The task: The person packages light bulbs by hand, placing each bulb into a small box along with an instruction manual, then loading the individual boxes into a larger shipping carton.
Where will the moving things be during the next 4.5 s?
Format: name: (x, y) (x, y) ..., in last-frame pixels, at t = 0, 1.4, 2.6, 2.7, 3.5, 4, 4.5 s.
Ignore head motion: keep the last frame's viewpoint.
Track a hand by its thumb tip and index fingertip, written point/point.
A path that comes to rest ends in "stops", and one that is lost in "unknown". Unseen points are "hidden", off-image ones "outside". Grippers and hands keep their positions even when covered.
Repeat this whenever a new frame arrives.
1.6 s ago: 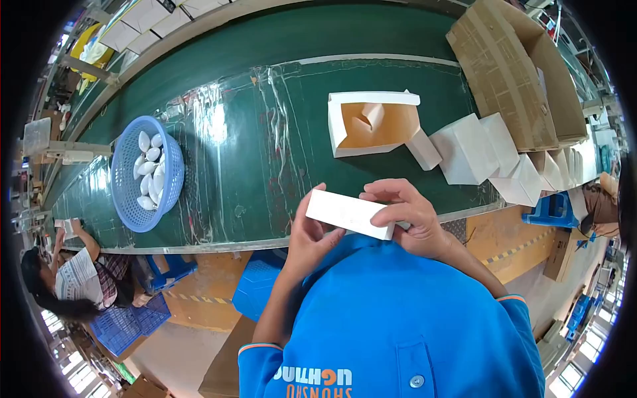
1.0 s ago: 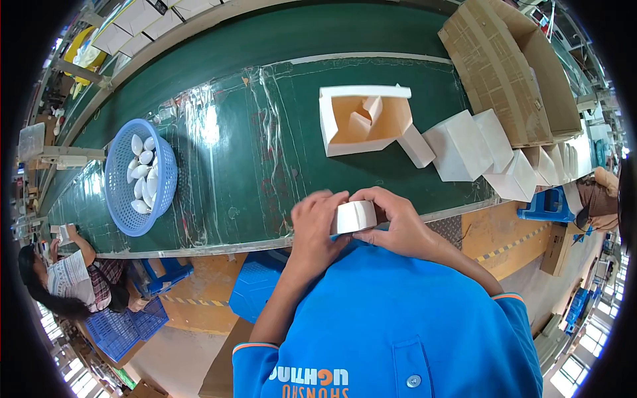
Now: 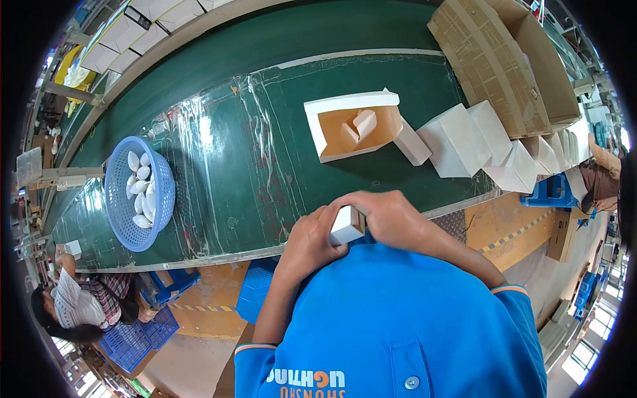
small white bulb box: (346, 225) (324, 218) (280, 244) (285, 253) (320, 254) (328, 209) (257, 193)
blue plastic basket of bulbs: (139, 194) (139, 194) (168, 179) (180, 173) stops
left hand: (341, 243)/(343, 200) (320, 246)/(308, 195) (215, 199)/(204, 193) (224, 202)/(200, 188) (347, 261)/(307, 240) (340, 228)/(314, 203) (270, 214)/(238, 188)
right hand: (365, 216)/(347, 202) (341, 222)/(333, 217) (315, 242)/(310, 239) (321, 245)/(313, 242) (369, 178)/(333, 221) (340, 323)/(311, 329) (282, 331)/(261, 345)

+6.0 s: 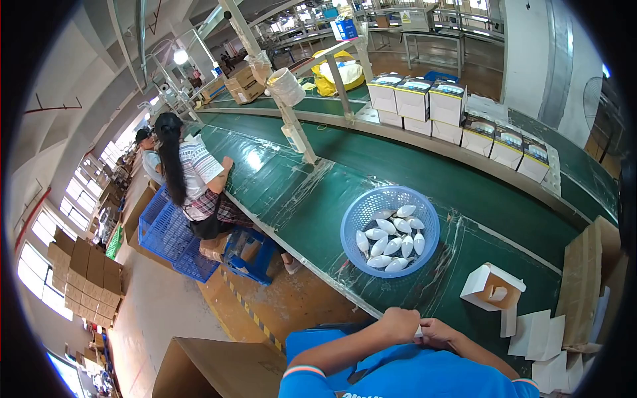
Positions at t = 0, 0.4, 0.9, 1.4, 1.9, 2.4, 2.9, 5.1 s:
small white bulb box: (418, 330) (423, 320) (393, 300) (415, 295) (481, 307) (516, 287) (499, 298) hidden
left hand: (411, 339)/(412, 318) (412, 329)/(419, 307) (391, 313)/(390, 288) (413, 309)/(418, 286) (471, 291)/(476, 265) (492, 276)/(498, 261) (487, 280)/(490, 277) (497, 278)/(504, 268)
right hand: (411, 330)/(406, 330) (431, 316)/(421, 315) (428, 289)/(430, 275) (445, 292)/(436, 274) (493, 324)/(498, 318) (519, 308)/(525, 303) (495, 310)/(497, 310) unknown

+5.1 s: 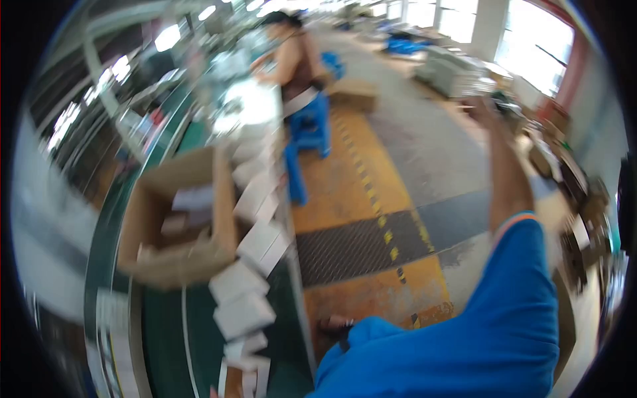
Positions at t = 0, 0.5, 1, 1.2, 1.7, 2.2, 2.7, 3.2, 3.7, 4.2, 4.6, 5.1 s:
small white bulb box: (246, 345) (246, 345) (246, 345) (246, 345) (246, 345) (238, 353) (261, 355) (276, 391) outside outside outside outside
open white carton with brown interior: (244, 378) (244, 378) (244, 378) (244, 378) (242, 387) (238, 392) stops
left hand: (226, 394)/(214, 388) (226, 397)/(209, 391) outside outside/(201, 397) outside outside outside/(264, 396) (292, 393)/(266, 383) outside outside outside outside
right hand: (466, 98)/(460, 100) (432, 86)/(433, 91) (427, 77)/(430, 82) (428, 88)/(428, 94) (295, 304)/(281, 300) (257, 349)/(234, 341) (279, 353)/(257, 346) (279, 387)/(243, 388) outside outside outside outside

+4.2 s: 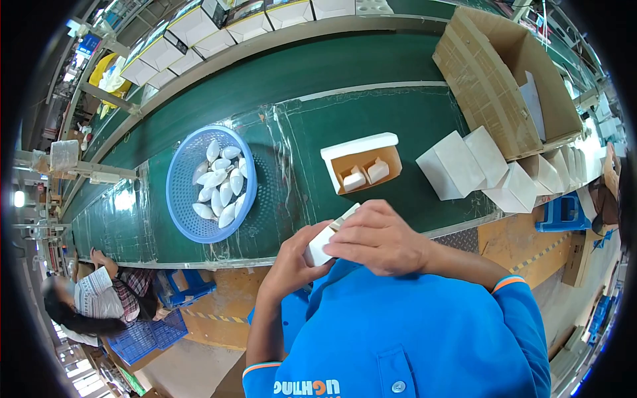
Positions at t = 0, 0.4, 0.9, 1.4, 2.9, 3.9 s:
small white bulb box: (326, 242) (328, 242) (331, 246) (324, 242) (286, 254) (423, 161)
open white carton with brown interior: (362, 163) (362, 163) (362, 163) (362, 163) (362, 163) (353, 153)
left hand: (335, 263)/(329, 225) (324, 263)/(328, 221) (327, 266)/(326, 223) (302, 262)/(293, 252) (289, 277)/(282, 239) (382, 175)/(377, 155)
right hand: (354, 247)/(332, 239) (355, 243)/(343, 234) (354, 229)/(340, 226) (326, 227)/(317, 241) (320, 257)/(287, 260) (451, 184)/(461, 173)

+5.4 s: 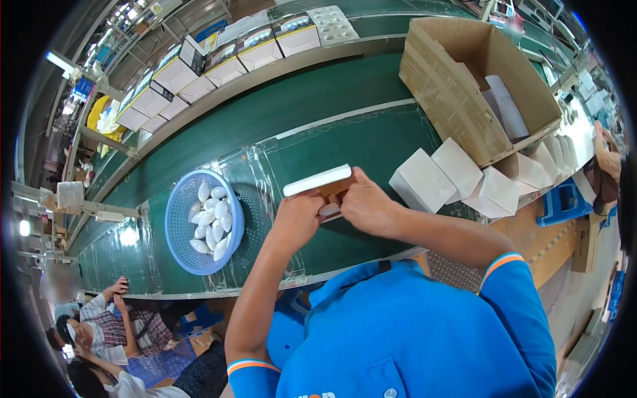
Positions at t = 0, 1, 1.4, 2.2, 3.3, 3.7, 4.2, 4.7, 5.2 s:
white candle bulb: hidden (506, 110) (464, 120) (454, 109) hidden hidden hidden hidden hidden
left hand: (318, 216)/(318, 209) (324, 226)/(318, 206) (341, 237)/(324, 211) (340, 301)/(323, 295) (373, 304)/(357, 300) (373, 305)/(360, 298) (371, 309)/(357, 303) (376, 304)/(361, 300) (378, 307)/(364, 304)
right hand: (354, 212)/(359, 212) (508, 86)/(503, 79) (460, 123)/(458, 116) (443, 106)/(439, 101) (411, 94)/(405, 89) (441, 107)/(437, 102) (456, 86)/(460, 69) (448, 58)/(439, 54) (425, 44)/(418, 41)

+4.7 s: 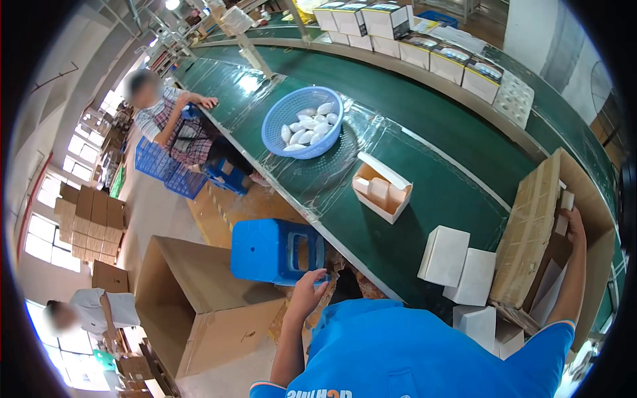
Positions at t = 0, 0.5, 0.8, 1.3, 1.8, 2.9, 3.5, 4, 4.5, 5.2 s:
small white bulb box: (565, 200) (566, 195) (566, 192) (566, 188) (502, 171) (341, 248) (393, 230) hidden hidden (366, 265)
small white bulb box: (561, 225) hidden hidden hidden (539, 194) (442, 208) stops
left hand: (327, 283)/(324, 270) (325, 288)/(322, 276) (327, 288)/(325, 275) (332, 286)/(331, 272) (385, 259)/(368, 212) (353, 262)/(347, 238) (392, 250)/(397, 226) (389, 249)/(398, 212) (374, 261)/(391, 215) (357, 284)/(387, 236)
right hand: (562, 210)/(561, 202) (560, 183)/(558, 177) (563, 179)/(564, 168) (568, 199)/(571, 184) (539, 223)/(551, 186) (431, 196)/(442, 184) (416, 231)/(421, 202) (433, 219)/(439, 206) (412, 244)/(415, 235) (375, 279)/(378, 275)

